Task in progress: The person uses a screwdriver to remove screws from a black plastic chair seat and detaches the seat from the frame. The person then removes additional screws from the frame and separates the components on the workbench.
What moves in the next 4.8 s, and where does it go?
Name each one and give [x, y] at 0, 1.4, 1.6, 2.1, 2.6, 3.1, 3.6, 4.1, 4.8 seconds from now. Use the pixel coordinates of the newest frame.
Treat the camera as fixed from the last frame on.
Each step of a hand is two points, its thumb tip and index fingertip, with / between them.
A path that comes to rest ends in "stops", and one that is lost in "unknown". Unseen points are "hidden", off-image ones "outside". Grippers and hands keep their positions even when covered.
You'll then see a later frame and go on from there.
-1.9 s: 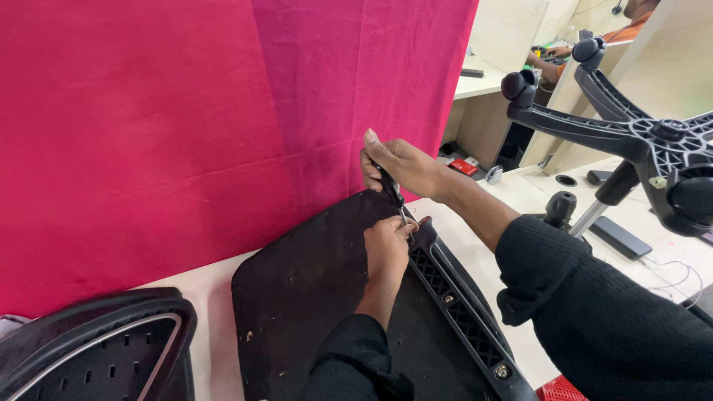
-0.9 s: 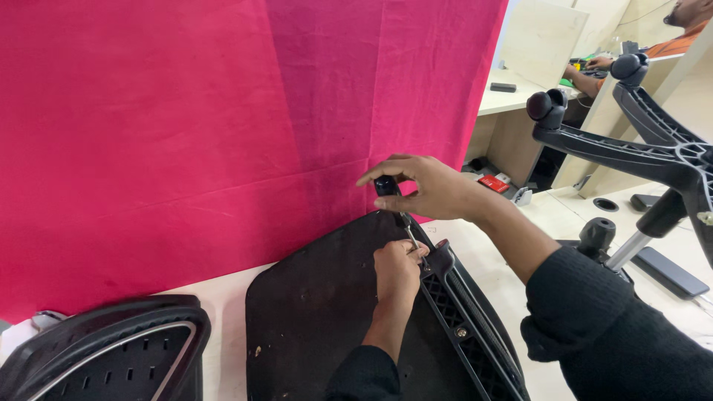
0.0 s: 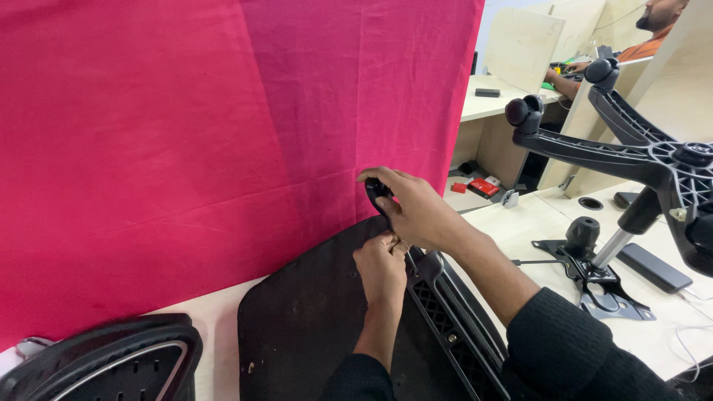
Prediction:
black-handled screwdriver: [385, 211] [392, 219] [395, 222] [401, 218] [404, 212] [396, 212] [392, 207] [383, 206] [400, 211]
right hand: [377, 209]/[363, 177] [374, 206]/[366, 175] [370, 207]/[370, 174] [384, 206]/[382, 169] [377, 206]/[379, 170] [379, 206]/[378, 168] [375, 202]/[368, 162] [366, 200]/[358, 171] [388, 190]/[386, 159]

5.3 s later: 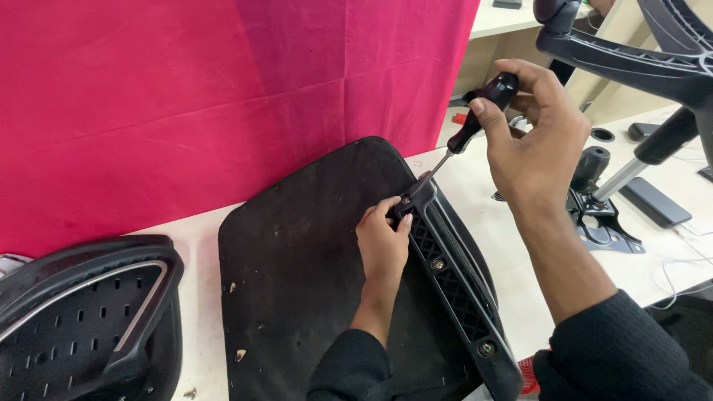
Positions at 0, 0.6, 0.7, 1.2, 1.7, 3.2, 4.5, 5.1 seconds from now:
black-handled screwdriver: [465, 134] [429, 140] [426, 139] [410, 141] [407, 140] [397, 144] [403, 144] [395, 148]
left hand: [409, 218]/[398, 197] [402, 201]/[405, 189] [403, 199]/[406, 189] [406, 192]/[407, 177] [414, 176]/[416, 172] [415, 162]/[407, 159] [409, 169]/[414, 161] [405, 172]/[411, 166]
right hand: [474, 105]/[499, 66] [419, 116]/[439, 72] [415, 116]/[434, 70] [400, 123]/[408, 76] [388, 121]/[391, 69] [377, 130]/[371, 78] [386, 132]/[399, 86] [387, 135]/[385, 99]

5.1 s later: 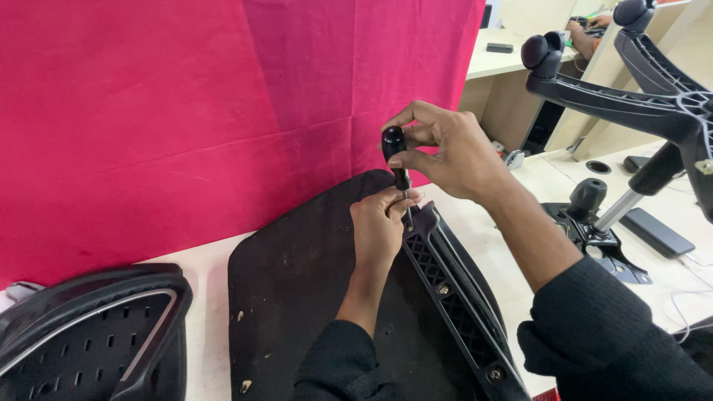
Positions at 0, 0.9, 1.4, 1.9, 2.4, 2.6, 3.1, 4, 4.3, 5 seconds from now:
right hand: [393, 163]/[391, 132] [387, 165]/[379, 125] [379, 168]/[361, 141] [366, 168]/[358, 134] [378, 159]/[357, 137] [375, 164]/[368, 127] [376, 160]/[363, 123] [378, 168]/[368, 128] [383, 159]/[365, 120] [390, 157]/[372, 123]

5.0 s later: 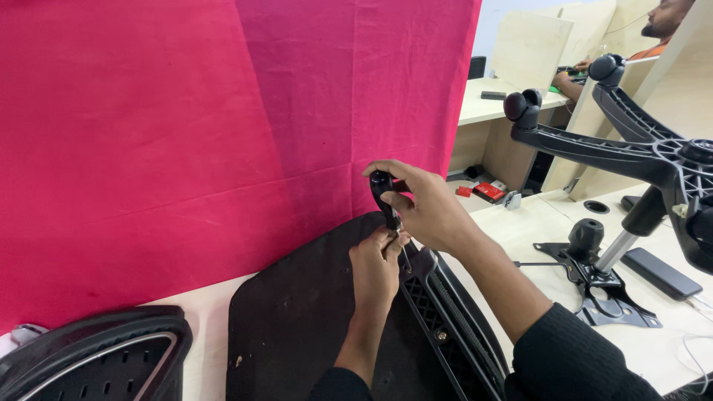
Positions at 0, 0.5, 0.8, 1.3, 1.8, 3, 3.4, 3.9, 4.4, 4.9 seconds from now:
black-handled screwdriver: [390, 215] [401, 212] [375, 215] [379, 213] [382, 230] stops
left hand: [408, 235]/[404, 230] [402, 240]/[400, 243] [402, 245]/[395, 250] [406, 243]/[398, 246] [398, 249]/[390, 256] [406, 256]/[394, 233] [405, 254]/[398, 240] [407, 255]/[404, 239] [401, 245]/[403, 238] [404, 253]/[403, 238]
right hand: [385, 202]/[369, 172] [378, 207]/[398, 178] [365, 216]/[373, 186] [371, 215]/[376, 187] [351, 227]/[369, 192] [341, 244]/[366, 209] [344, 238]/[365, 205] stops

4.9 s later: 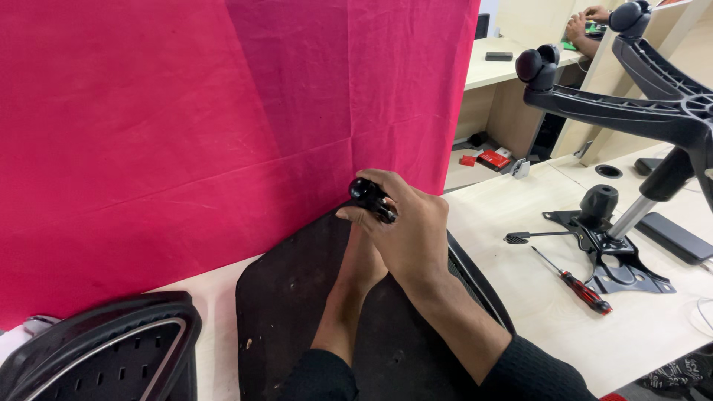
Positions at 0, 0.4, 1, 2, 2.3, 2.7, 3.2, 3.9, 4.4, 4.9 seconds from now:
black-handled screwdriver: [381, 209] [381, 207] [376, 186] [375, 183] [382, 196] [368, 178] [374, 173] [371, 198] [363, 201] [407, 180]
left hand: [407, 229]/[405, 214] [406, 223]/[403, 213] [394, 224]/[391, 235] [393, 223]/[391, 227] [391, 217]/[390, 226] [395, 218]/[388, 229] [400, 219]/[391, 222] [393, 218]/[385, 229] [391, 217]/[381, 222] [414, 246]/[405, 225]
right hand: [341, 212]/[362, 177] [340, 212]/[360, 174] [355, 192]/[353, 163] [361, 183]/[349, 159] [353, 186]/[351, 153] [357, 188]/[354, 160] [361, 180]/[365, 144] [346, 198]/[348, 160] [341, 205]/[344, 170] [400, 189]/[410, 161]

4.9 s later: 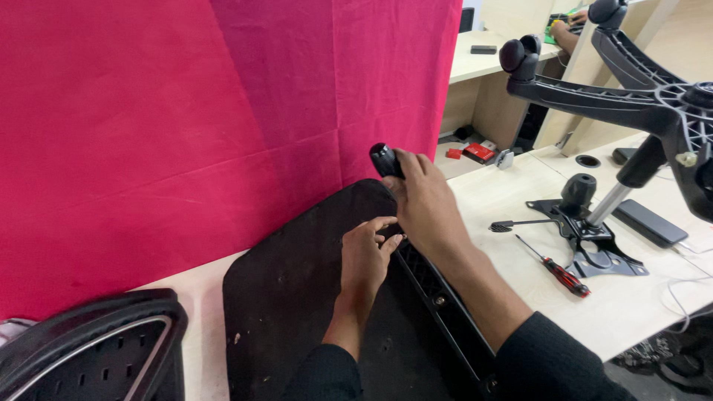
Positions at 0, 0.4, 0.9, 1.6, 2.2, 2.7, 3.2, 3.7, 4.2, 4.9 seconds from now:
black-handled screwdriver: [393, 173] [444, 251] [445, 252] [449, 256] [452, 261] [452, 256] [449, 258] stops
left hand: [402, 239]/[392, 218] [405, 237]/[399, 234] [408, 238]/[400, 232] [411, 240]/[409, 236] [413, 237]/[407, 235] [410, 241]/[402, 236] [413, 232]/[394, 243] [402, 241]/[396, 240] [404, 218]/[392, 240] [407, 236]/[396, 232]
right hand: [387, 182]/[397, 154] [417, 259]/[446, 259] [425, 280]/[440, 285] [431, 283]/[442, 285] [435, 287]/[451, 293] [436, 287]/[443, 286] [431, 287]/[440, 285] [428, 287]/[438, 284] stops

